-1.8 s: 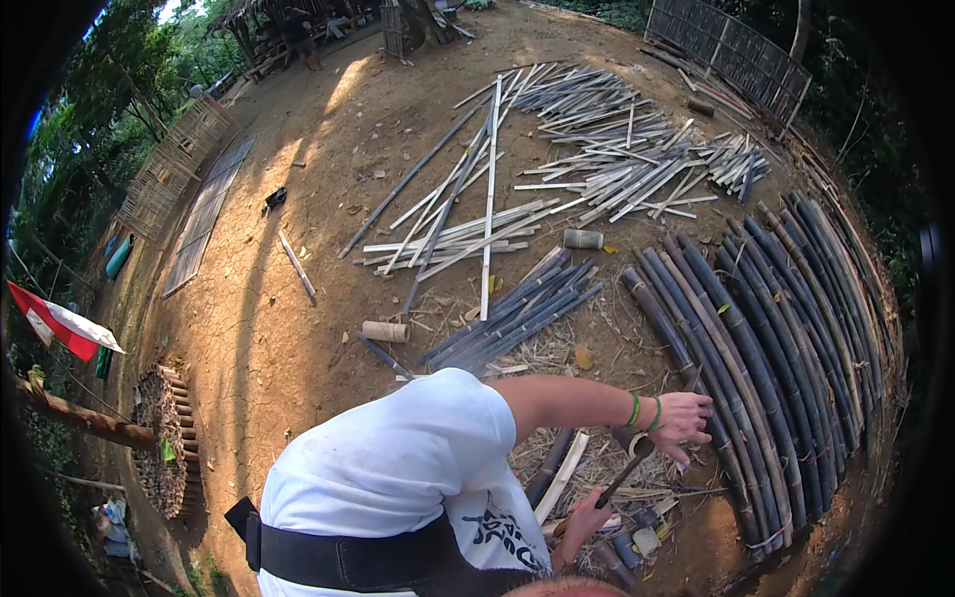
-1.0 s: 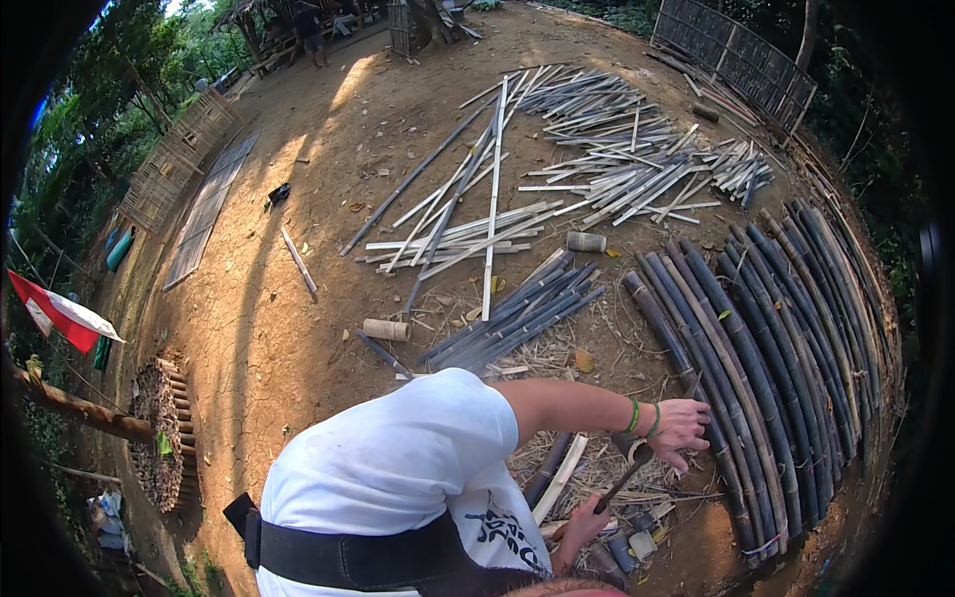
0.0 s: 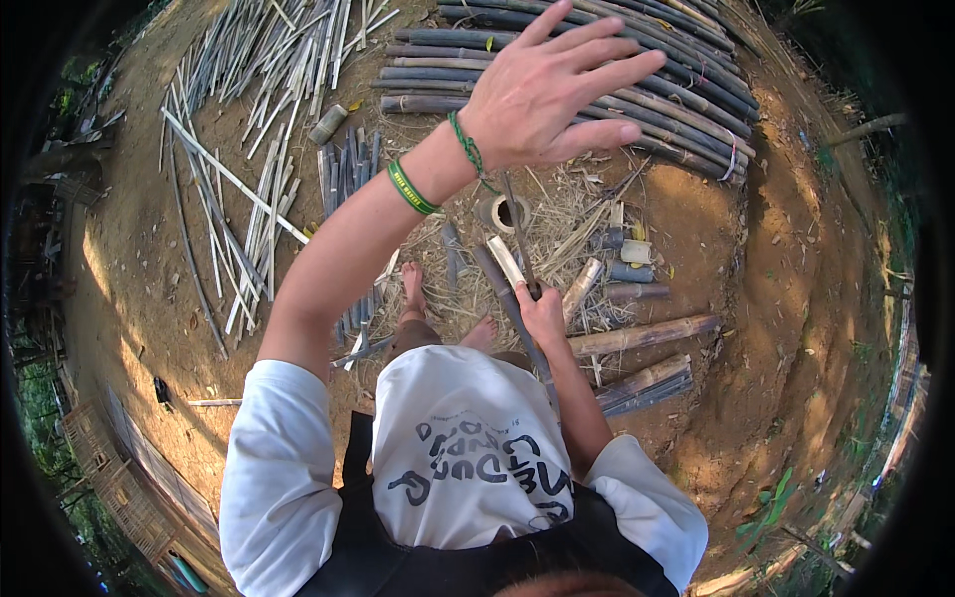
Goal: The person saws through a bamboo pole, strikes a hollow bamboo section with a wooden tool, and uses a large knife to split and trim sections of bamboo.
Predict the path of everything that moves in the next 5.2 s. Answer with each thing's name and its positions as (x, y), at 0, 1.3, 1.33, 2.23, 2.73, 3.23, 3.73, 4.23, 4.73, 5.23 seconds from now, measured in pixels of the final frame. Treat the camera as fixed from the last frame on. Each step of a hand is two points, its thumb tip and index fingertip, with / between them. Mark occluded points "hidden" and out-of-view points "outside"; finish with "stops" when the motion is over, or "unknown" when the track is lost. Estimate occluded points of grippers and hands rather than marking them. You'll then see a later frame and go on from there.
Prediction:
large knife with wooden handle: (522, 251) (524, 219) (525, 215) (507, 205) (505, 216) (504, 205) (460, 154) (422, 59) (394, 61) (363, 64)
dark hollow bamboo pole: (497, 215) (497, 215) (497, 215) (497, 215) (497, 215) (497, 215) (495, 170) (472, 154) (423, 149) (445, 145)
thick wooden club: (580, 290) (580, 290) (580, 290) (580, 290) (580, 290) (580, 290) (580, 290) (580, 290) (582, 285) (604, 278)
left hand: (642, 136)/(656, 50) (562, 132)/(577, 97) (567, 127)/(583, 91) (538, 109)/(554, 83) (533, 116)/(552, 93) (538, 98)/(552, 70) (425, 183)/(413, 175) (355, 113)/(344, 117) (288, 108)/(281, 108) (324, 134)/(315, 140)
right hand: (517, 284)/(525, 298) (522, 247)/(531, 265) (524, 248)/(532, 266) (508, 239)/(521, 250) (512, 259)/(524, 270) (492, 243)/(502, 259) (461, 195)/(428, 210) (508, 349)/(517, 360) (546, 317)/(566, 324) (574, 316)/(589, 321)

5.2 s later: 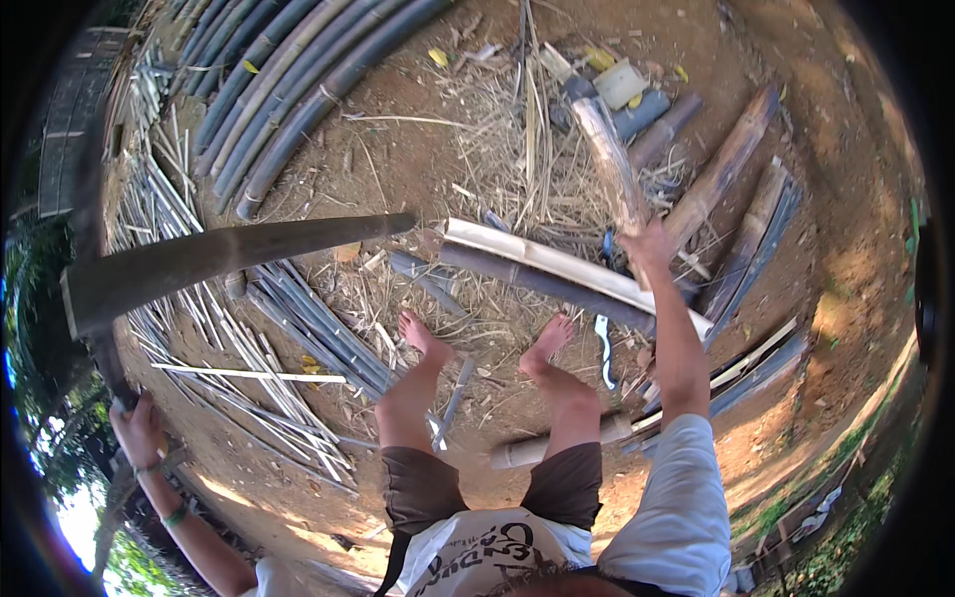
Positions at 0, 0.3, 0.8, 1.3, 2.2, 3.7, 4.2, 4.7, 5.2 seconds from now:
large knife with wooden handle: (97, 306) (182, 306) (207, 336) (219, 359) (225, 356) (234, 362) (234, 354) (230, 349) (250, 341)
dark hollow bamboo pole: (231, 249) (144, 322) (168, 422) (205, 459) (209, 451) (213, 455) (211, 447) (207, 444) (213, 430)
thick wooden club: (615, 176) (518, 415) hidden (276, 258) (246, 292) (275, 277) (259, 297) (252, 289) (263, 306)
left hand: (143, 392)/(144, 407) (189, 383)/(186, 369) (230, 403)/(231, 392) (240, 408)/(241, 399) (248, 401)/(243, 396) (254, 403)/(249, 400) (253, 401)/(250, 393) (249, 400)/(243, 389) (267, 397)/(264, 391)
right hand: (620, 240)/(644, 228) (597, 379)/(619, 334) unknown

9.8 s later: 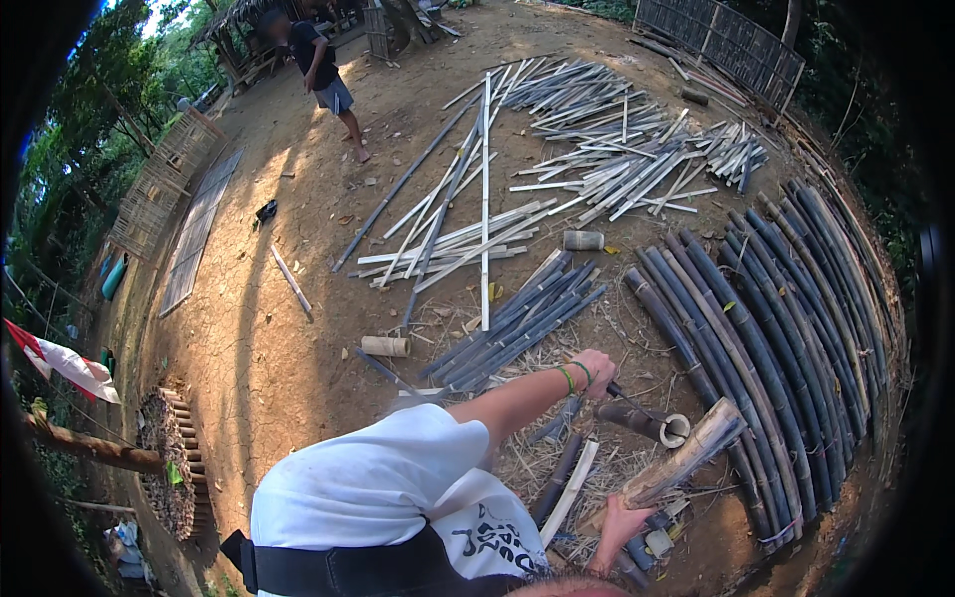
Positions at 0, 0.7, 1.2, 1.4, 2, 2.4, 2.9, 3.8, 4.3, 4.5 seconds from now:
large knife with wooden handle: (642, 409) (644, 408) (644, 403) (644, 392) (640, 382) (646, 376) (647, 397) (636, 416) (638, 402) (637, 407)
dark hollow bamboo pole: (636, 419) (636, 420) (639, 416) (648, 409) (657, 407) (661, 399) (664, 414) stops
thick wooden club: (677, 461) (679, 463) (678, 465) (695, 474) (675, 455) (763, 466) (666, 469) (703, 463) (760, 486) (655, 463)
left hand: (597, 390)/(596, 383) (601, 392)/(599, 383) (603, 390)/(601, 381) (606, 381)/(601, 370) (610, 372)/(607, 360) (617, 364)/(611, 351) (623, 381)/(615, 370) (603, 404)/(597, 396) (613, 397)/(605, 387) (610, 399)/(603, 389)
right hand: (613, 497)/(654, 499) (615, 498)/(653, 499) (621, 502)/(661, 497) (641, 501)/(669, 496) (634, 485)/(668, 492) (699, 481)/(731, 484) (627, 486)/(655, 490) (658, 483)/(684, 483) (687, 487)/(718, 499) (620, 483)/(648, 490)

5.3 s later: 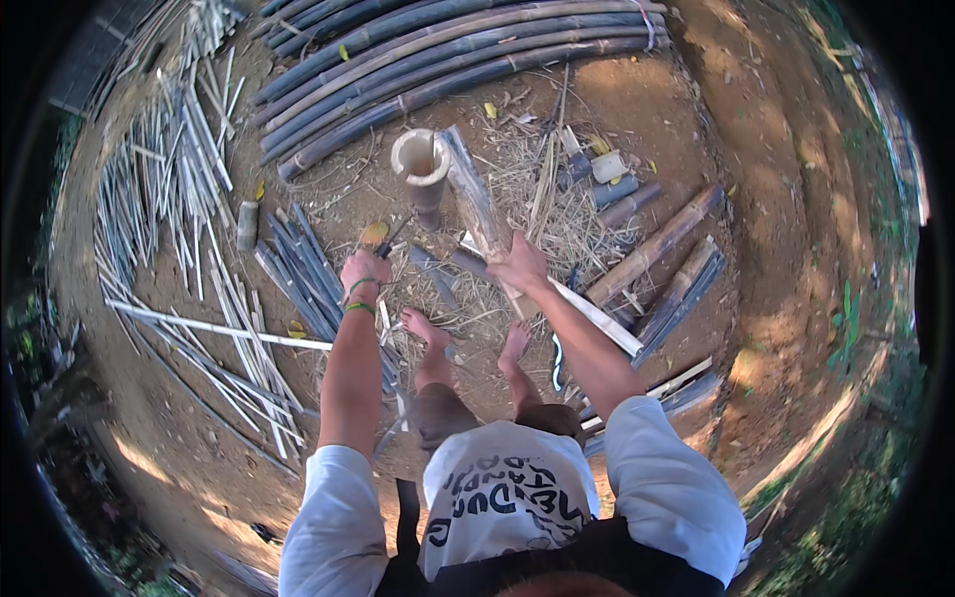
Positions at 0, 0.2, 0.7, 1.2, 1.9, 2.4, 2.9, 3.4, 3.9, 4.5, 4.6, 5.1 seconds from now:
large knife with wooden handle: (400, 227) (401, 236) (387, 214) (407, 213) (418, 235) (438, 233) (427, 220) (397, 223) (367, 234) (317, 223) (317, 222) (368, 207)
dark hollow bamboo pole: (425, 185) (424, 200) (365, 186) (389, 176) (386, 199) (399, 175) (390, 182) (385, 179) (344, 214) (339, 210) (346, 210) (391, 198)
thick wooden club: (480, 212) (506, 254) (593, 222) (592, 199) (592, 199) (592, 199) (592, 199) (592, 199) (592, 199) (592, 199) (586, 196) (553, 204)
left hand: (386, 255)/(370, 259) (388, 265)/(375, 268) (383, 267)/(365, 272) (389, 255)/(393, 269) (357, 160)/(364, 157) (376, 163)/(366, 149) (360, 167)/(351, 153) (374, 274)/(368, 272) (358, 294)/(343, 296) (322, 273)/(311, 287) (324, 270)/(313, 286) (357, 255)/(342, 255)
right hand: (490, 270)/(513, 238) (509, 312)/(536, 288) (610, 253)/(623, 226) (415, 270)/(412, 275) (418, 278)/(437, 281) (443, 278)/(448, 282) (453, 260)/(462, 259) (403, 272)/(385, 278) (519, 291)/(527, 289) (603, 222)/(622, 194) (600, 220)/(619, 193) (555, 222)/(568, 199)

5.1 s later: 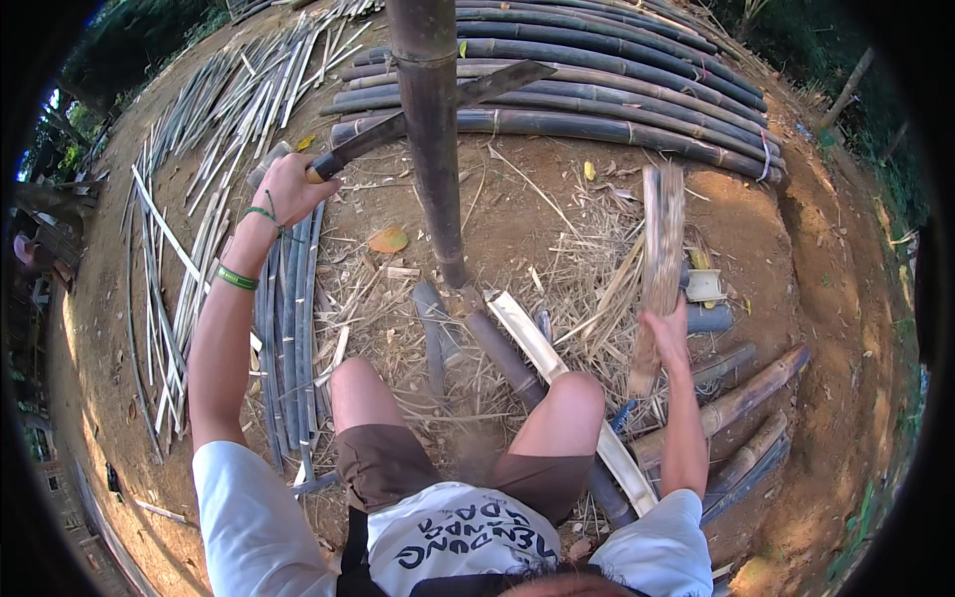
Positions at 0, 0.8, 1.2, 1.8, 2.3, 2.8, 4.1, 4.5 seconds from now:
large knife with wooden handle: (395, 127) (397, 199) (419, 209) (398, 217) (423, 228) (428, 235) (438, 237) (449, 241)
dark hollow bamboo pole: (433, 134) (444, 135) (468, 139) (423, 150) (474, 152) (480, 159) (489, 150) (514, 159)
thick wooden club: (660, 269) (565, 161) (538, 191) (628, 89) (527, 243) (635, 117) (562, 183) (562, 204)
left hand: (337, 184)/(319, 178) (344, 229)/(329, 217) (376, 247)/(358, 241) (365, 255)/(342, 251) (396, 256)/(372, 254) (396, 268)/(374, 263) (409, 262)/(384, 256) (413, 264)/(391, 261)
right hand: (644, 312)/(668, 290) (541, 177)/(562, 135) (522, 229)/(566, 181) (601, 66)/(621, 38) (517, 264)/(543, 231) (611, 103)/(639, 73) (542, 217)/(574, 185) (530, 243)/(571, 213)

